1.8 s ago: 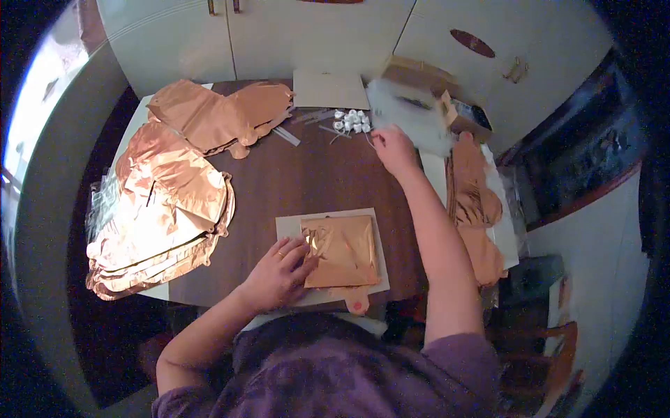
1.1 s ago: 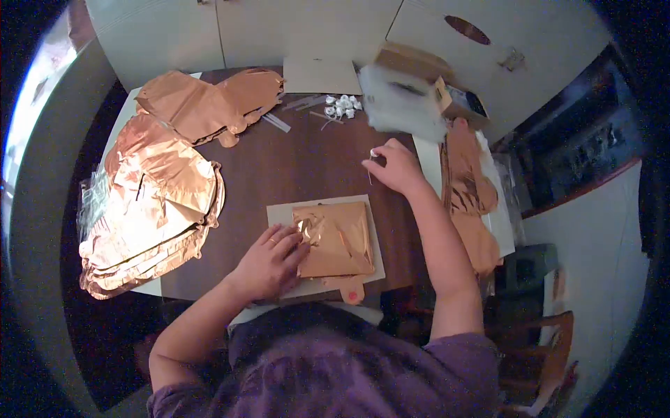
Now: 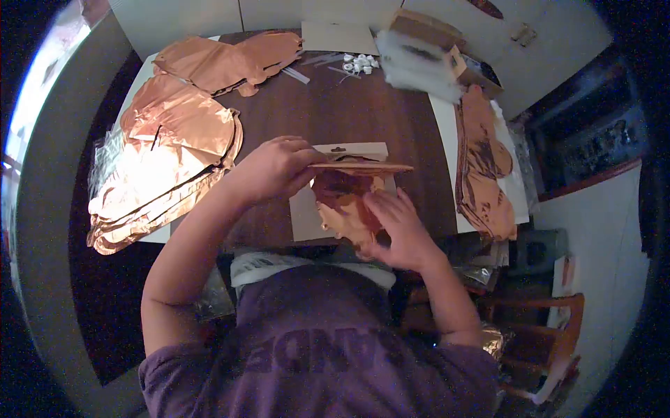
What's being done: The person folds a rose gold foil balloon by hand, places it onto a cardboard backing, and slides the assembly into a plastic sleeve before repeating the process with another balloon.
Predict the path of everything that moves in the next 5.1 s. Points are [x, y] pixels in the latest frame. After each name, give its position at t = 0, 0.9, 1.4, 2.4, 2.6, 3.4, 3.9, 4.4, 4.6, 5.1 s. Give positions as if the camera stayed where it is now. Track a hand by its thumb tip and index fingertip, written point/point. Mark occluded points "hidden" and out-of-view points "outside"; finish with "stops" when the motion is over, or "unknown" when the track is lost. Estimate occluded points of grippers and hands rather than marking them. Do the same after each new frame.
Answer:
left hand: [311, 172]/[323, 160] [312, 181]/[321, 168] [311, 220]/[335, 202] [338, 213]/[337, 155] [347, 208]/[343, 153] [349, 208]/[343, 149] [348, 210]/[344, 150] [363, 201]/[350, 148] [361, 200]/[351, 148] [358, 200]/[350, 148]
right hand: [365, 239]/[369, 195] [365, 236]/[362, 219] [395, 195]/[404, 179] [393, 172]/[394, 165] [382, 179]/[387, 186] [375, 180]/[379, 185] [374, 180]/[378, 178] [374, 184]/[380, 177] [378, 181]/[380, 171] [356, 173]/[365, 148]

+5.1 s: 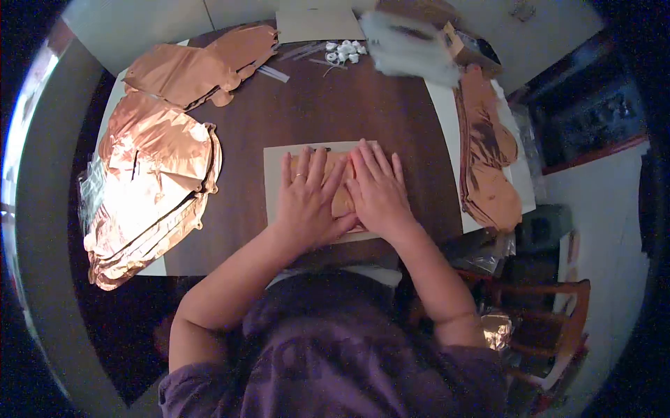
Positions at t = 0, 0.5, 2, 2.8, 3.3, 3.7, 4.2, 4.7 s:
folded rose gold foil balloon: [333, 191] [327, 194] [332, 202] [369, 242] [405, 216] [423, 209] [417, 238] [385, 263]
cardboard backing card: [325, 192] [325, 192] [324, 201] [361, 240] [399, 213] [419, 208] [411, 237] [377, 263]
clear plastic sleeve with warning text: hidden hidden hidden hidden [427, 45] [416, 52] [386, 135] [361, 164]
left hand: [354, 213]/[340, 156] [342, 200]/[317, 155] [330, 213]/[322, 163] [361, 256]/[351, 201] [417, 49]/[411, 43] [400, 38]/[395, 38] [349, 169]/[351, 157] [341, 195]/[339, 180]
right hand: [350, 182]/[357, 152] [349, 183]/[359, 148] [378, 189]/[384, 166] [380, 268]/[377, 259] [419, 245]/[411, 245] [437, 242]/[433, 242] [444, 262]/[441, 250] [411, 279]/[404, 270]

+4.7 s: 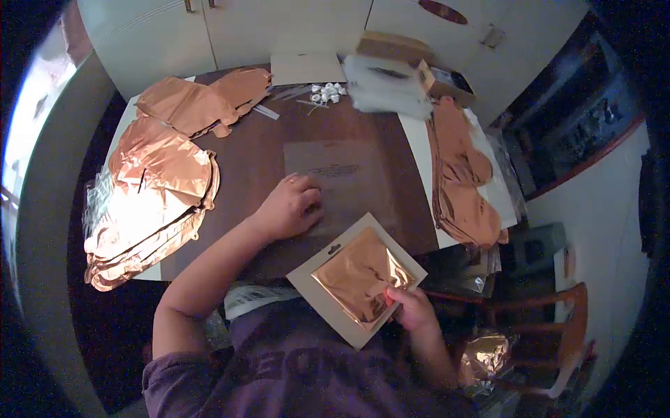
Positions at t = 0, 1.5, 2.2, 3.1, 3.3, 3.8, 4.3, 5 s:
folded rose gold foil balloon: [363, 278] [348, 257] [337, 257] [304, 308] [308, 304] [309, 308] [303, 268] [316, 245]
cardboard backing card: [357, 279] [344, 257] [334, 256] [301, 303] [305, 298] [308, 299] [302, 263] [317, 248]
clear plastic sleeve with warning text: [337, 186] [315, 193] [325, 196] [298, 280] [304, 276] [308, 291] [301, 261] [316, 247]
left hand: [320, 214]/[319, 201] [308, 242]/[315, 229] [295, 230]/[293, 199] [263, 316]/[268, 303] [261, 309]/[271, 304] [261, 317]/[269, 311] [247, 324]/[263, 291] [307, 299]/[316, 293]
right hand: [389, 291]/[383, 285] [366, 278]/[360, 278] [349, 286]/[345, 283] [359, 313]/[354, 306] [367, 306]/[359, 301] [364, 305]/[358, 303] [325, 316]/[329, 287] [311, 287]/[309, 271]

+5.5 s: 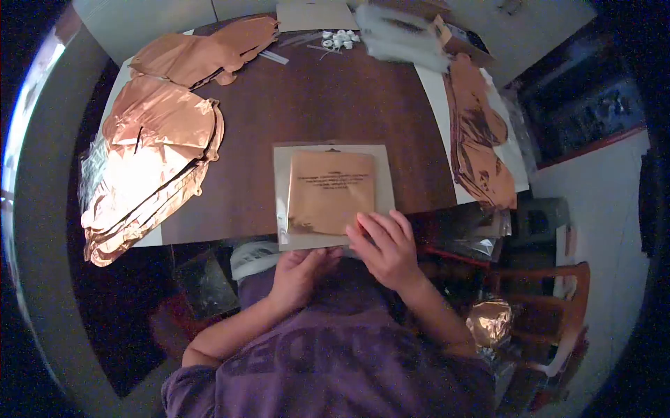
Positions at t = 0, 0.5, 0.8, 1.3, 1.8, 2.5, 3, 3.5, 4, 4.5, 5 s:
folded rose gold foil balloon: [332, 193] [321, 189] [321, 182] [323, 176] [324, 171] [331, 173] [322, 166] [319, 162] [320, 162] [326, 165] [327, 166]
cardboard backing card: [334, 195] [323, 186] [324, 180] [325, 176] [327, 172] [333, 173] [321, 165] [320, 160] [322, 162] [328, 165] [327, 165]
clear plastic sleeve with warning text: [334, 194] [323, 186] [324, 180] [326, 177] [327, 174] [333, 174] [321, 166] [320, 161] [322, 163] stops
thin clear straw: [323, 49] [323, 49] [323, 49] [323, 49] [323, 49] [323, 49] [323, 49] [323, 47] [359, 106] [391, 194] [387, 182]
left hand: [322, 248]/[332, 241] [319, 245]/[329, 242] [304, 279]/[296, 282] [298, 229]/[300, 197] [294, 222]/[300, 200] [312, 233]/[311, 197] [309, 216]/[315, 184] [309, 224]/[318, 188] [320, 225]/[332, 198] [330, 213]/[332, 202] [332, 218]/[334, 207]
right hand: [356, 247]/[352, 229] [343, 234]/[338, 216] [347, 236]/[355, 211] [370, 219]/[372, 204] [332, 243]/[333, 217] [350, 252]/[355, 228] [364, 214]/[366, 179] [340, 54]/[345, 54] [380, 124]/[384, 119] [379, 218]/[386, 215] [378, 202]/[381, 183]

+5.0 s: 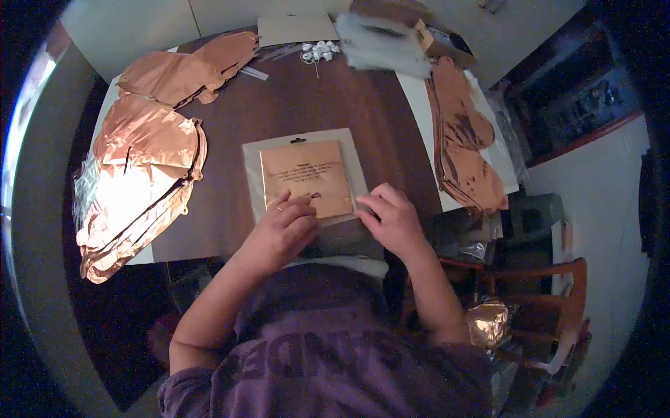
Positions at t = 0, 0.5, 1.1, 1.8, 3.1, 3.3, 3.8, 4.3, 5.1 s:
folded rose gold foil balloon: [306, 183] [303, 182] [304, 182] [302, 180] [305, 180] [307, 182] [298, 196] [304, 179] [304, 179]
cardboard backing card: [306, 182] [305, 182] [306, 181] [304, 179] [307, 179] [309, 181] [300, 195] [305, 179] [305, 179]
clear plastic sleeve with warning text: [306, 183] [305, 183] [306, 182] [304, 180] [307, 181] [309, 183] [300, 196] [305, 180] [305, 180]
left hand: [313, 233]/[314, 223] [329, 243]/[348, 219] [334, 250]/[352, 219] [334, 251]/[349, 214] [334, 256]/[348, 218] [330, 254]/[345, 233] [345, 250]/[348, 241] [182, 290]/[180, 291] [190, 313]/[186, 315]
right hand: [360, 215]/[361, 197] [369, 234]/[370, 213] [372, 233]/[375, 225] [373, 233]/[379, 223] [357, 272]/[364, 265] [362, 244]/[369, 239] [356, 235]/[363, 232] [348, 243]/[355, 238] [356, 239]/[361, 237]

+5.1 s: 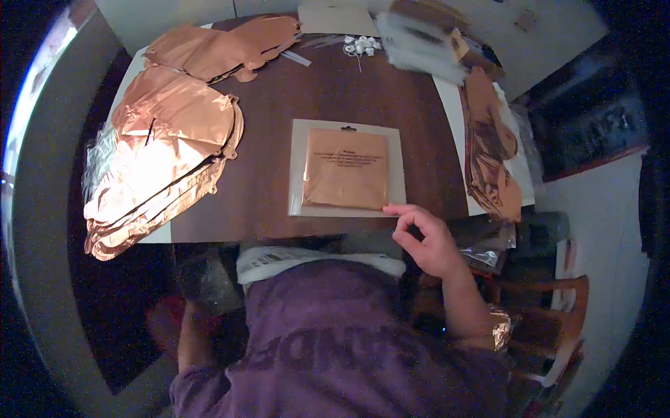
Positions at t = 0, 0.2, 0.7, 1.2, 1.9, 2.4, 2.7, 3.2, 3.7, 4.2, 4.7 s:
folded rose gold foil balloon: [347, 168] [347, 168] [347, 168] [347, 168] [353, 192] [355, 188] [356, 190] [374, 227] [565, 217] [540, 232] hidden
cardboard backing card: [347, 168] [347, 168] [347, 168] [347, 168] [354, 192] [355, 187] [355, 188] [375, 228] [564, 223] [542, 233] hidden
clear plastic sleeve with warning text: [347, 169] [347, 169] [347, 169] [347, 169] [354, 192] [355, 187] [355, 188] [375, 228] [564, 221] [542, 233] hidden
left hand: [195, 299]/[191, 301] [193, 320]/[189, 322] [182, 312]/[177, 313] [222, 298]/[217, 292] [308, 244]/[307, 237] [296, 229]/[294, 207] [340, 244]/[358, 214] [334, 255]/[359, 235] [284, 249]/[293, 233] [262, 256]/[275, 245] [211, 215]/[210, 197]
right hand: [396, 233]/[401, 231] [407, 237]/[414, 232] [411, 244]/[417, 233] [400, 247]/[408, 214] [393, 239]/[395, 226] [392, 223]/[413, 203] [392, 227]/[408, 208] [424, 190]/[420, 177] [582, 238]/[585, 232] [525, 243]/[527, 239] [502, 231]/[504, 229]

